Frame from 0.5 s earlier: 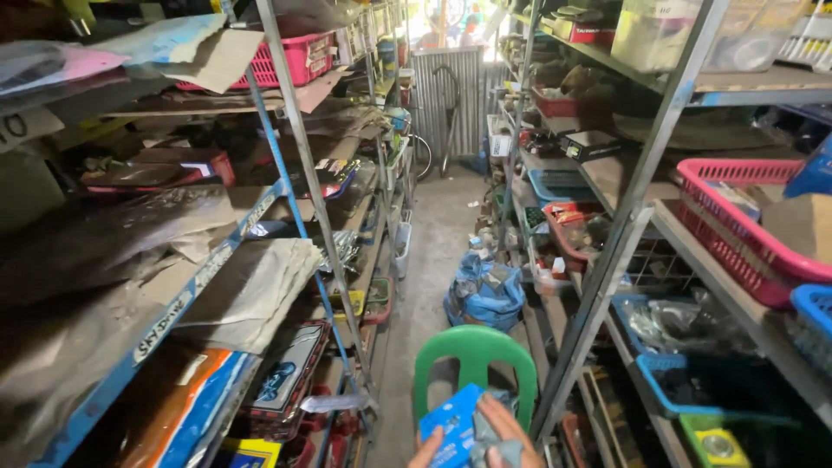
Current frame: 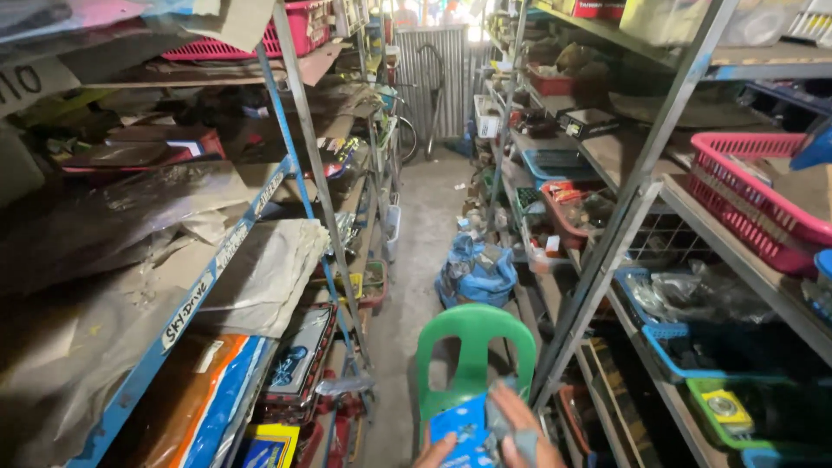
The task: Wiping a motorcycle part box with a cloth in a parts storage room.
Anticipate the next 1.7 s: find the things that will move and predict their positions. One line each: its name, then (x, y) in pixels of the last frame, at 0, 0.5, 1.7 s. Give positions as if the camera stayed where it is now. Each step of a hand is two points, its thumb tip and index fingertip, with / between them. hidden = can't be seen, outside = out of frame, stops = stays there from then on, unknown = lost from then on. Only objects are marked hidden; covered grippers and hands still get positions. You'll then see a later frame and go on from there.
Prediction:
blue motorcycle part box: (462, 436) (488, 455) (502, 427)
gray wiping cloth: (512, 436) (543, 445) (560, 416)
right hand: (503, 437)/(492, 397) (535, 454)/(524, 412) (556, 418)/(535, 387)

